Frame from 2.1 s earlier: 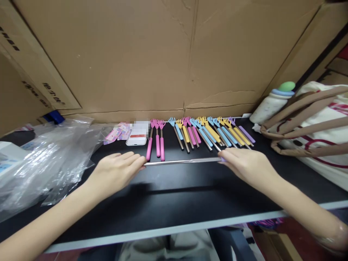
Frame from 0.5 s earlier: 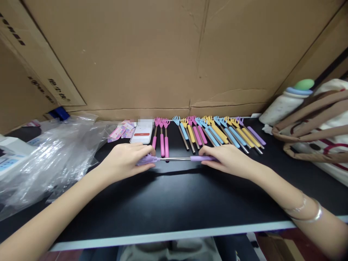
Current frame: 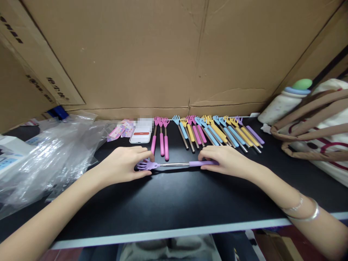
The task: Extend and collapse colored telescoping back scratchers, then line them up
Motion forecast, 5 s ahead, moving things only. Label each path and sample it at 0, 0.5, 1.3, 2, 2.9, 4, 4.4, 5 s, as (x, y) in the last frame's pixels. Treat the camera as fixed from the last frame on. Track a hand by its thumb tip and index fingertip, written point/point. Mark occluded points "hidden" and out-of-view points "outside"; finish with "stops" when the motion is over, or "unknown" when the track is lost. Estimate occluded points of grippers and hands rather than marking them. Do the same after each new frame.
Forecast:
purple telescoping back scratcher: (177, 165) (179, 166) (179, 167) (190, 131) (178, 129) (172, 140) stops
left hand: (151, 171)/(150, 163) (150, 173)/(152, 163) (151, 175)/(152, 164) (151, 171)/(151, 164) (150, 165)/(152, 159) (149, 163)/(153, 157) (149, 161)/(150, 161) (162, 173)/(165, 176)
right hand: (203, 166)/(203, 163) (202, 168)/(204, 164) (198, 171)/(196, 167) (206, 144)/(203, 139) (189, 140)/(179, 132) (169, 147)/(171, 142) (177, 148)/(179, 148) (188, 168)/(188, 169)

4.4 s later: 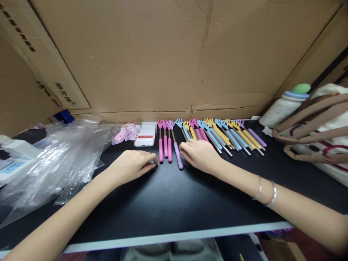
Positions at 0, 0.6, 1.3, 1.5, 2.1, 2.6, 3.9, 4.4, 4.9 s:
left hand: (154, 164)/(155, 164) (167, 176)/(170, 179) (166, 176)/(170, 179) (167, 176)/(169, 179) (167, 176)/(169, 179) stops
right hand: (181, 151)/(183, 151) (193, 171)/(192, 172) (196, 172)/(193, 173) (196, 171)/(193, 173) (198, 171)/(194, 172) (199, 171)/(195, 171) (201, 170)/(197, 169) (209, 157)/(204, 158) (185, 139)/(183, 134)

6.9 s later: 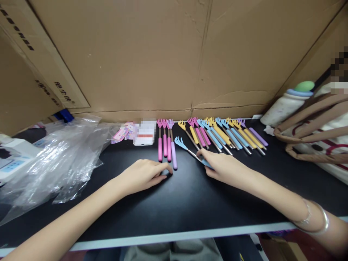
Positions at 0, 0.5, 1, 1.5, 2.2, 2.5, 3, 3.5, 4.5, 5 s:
blue telescoping back scratcher: (193, 154) (185, 138) (172, 168) (173, 169) (172, 169) (171, 167) (171, 165) (174, 167) (169, 169) (168, 169)
blue handle sleeve: (208, 164) hidden hidden hidden (200, 170) (200, 168) (200, 165) (207, 160) (212, 167) (210, 163)
left hand: (166, 175)/(171, 173) (166, 174)/(173, 173) (166, 169)/(172, 164) (167, 170)/(170, 167) (165, 169)/(167, 167) (164, 168)/(166, 166) (163, 166)/(164, 163) (162, 166)/(163, 165) (156, 169)/(160, 164) (159, 170)/(160, 166)
right hand: (209, 167)/(198, 157) (203, 149)/(194, 142) (190, 171)/(181, 169) (193, 170)/(187, 166) (193, 171)/(189, 167) (194, 168)/(190, 166) (195, 163)/(192, 161) (197, 159)/(195, 156) (201, 164)/(198, 158) (206, 164)/(208, 160)

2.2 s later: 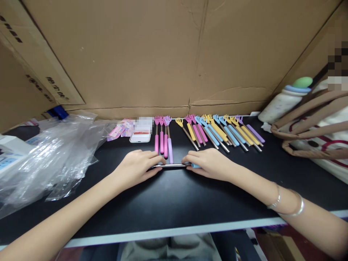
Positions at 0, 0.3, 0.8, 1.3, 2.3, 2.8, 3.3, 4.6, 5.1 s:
blue handle sleeve: (196, 166) (196, 165) (196, 161) (203, 156) (208, 163) (206, 159) stops
left hand: (161, 166)/(163, 164) (160, 165)/(163, 163) (159, 162)/(161, 160) (158, 163)/(160, 162) (152, 166)/(156, 160) (155, 167)/(156, 163) stops
right hand: (189, 167)/(185, 164) (190, 165)/(186, 162) (191, 159)/(188, 158) (193, 156)/(192, 152) (198, 161)/(194, 154) (203, 161)/(204, 157) stops

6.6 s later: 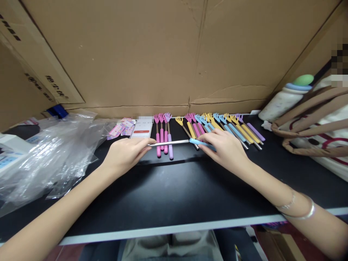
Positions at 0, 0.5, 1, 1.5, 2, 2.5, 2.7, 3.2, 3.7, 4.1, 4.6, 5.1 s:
blue telescoping back scratcher: (162, 144) (165, 145) (166, 147) (168, 148) (169, 149) (170, 148) (170, 148) (171, 150) (170, 150) (170, 151) (170, 149) (169, 148)
blue handle sleeve: (203, 144) (203, 146) (202, 146) (202, 147) (202, 147) (201, 147) (201, 148) (202, 151) (202, 151) (202, 150) (203, 149) (201, 147)
left hand: (149, 147)/(152, 143) (150, 148)/(152, 144) (150, 149)/(153, 145) (151, 151)/(153, 147) (151, 152)/(154, 147) (150, 151)/(154, 145) (150, 151)/(153, 146) (150, 152)/(155, 147) (151, 152)/(153, 148) (152, 154)/(153, 150) (154, 153)/(154, 150) (150, 151)/(150, 147)
right hand: (200, 144)/(200, 142) (198, 146)/(199, 144) (198, 147)/(197, 145) (199, 147)/(198, 145) (199, 147)/(197, 145) (198, 147)/(198, 145) (198, 147)/(197, 147) (198, 148)/(197, 152) (197, 150)/(196, 151) (197, 152)/(196, 151) (198, 151)/(197, 148) (205, 147)/(203, 148)

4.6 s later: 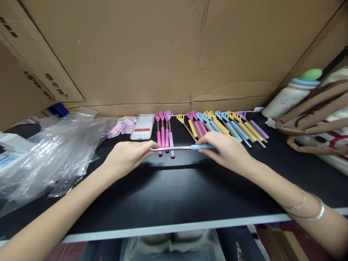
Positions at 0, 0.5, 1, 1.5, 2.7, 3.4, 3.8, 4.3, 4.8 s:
blue handle sleeve: (205, 147) (203, 146) (201, 145) (200, 148) (199, 149) stops
right hand: (200, 149)/(199, 146) (207, 145)/(205, 146) (204, 147)/(200, 145) (203, 150)/(200, 147) (199, 152)/(197, 150) stops

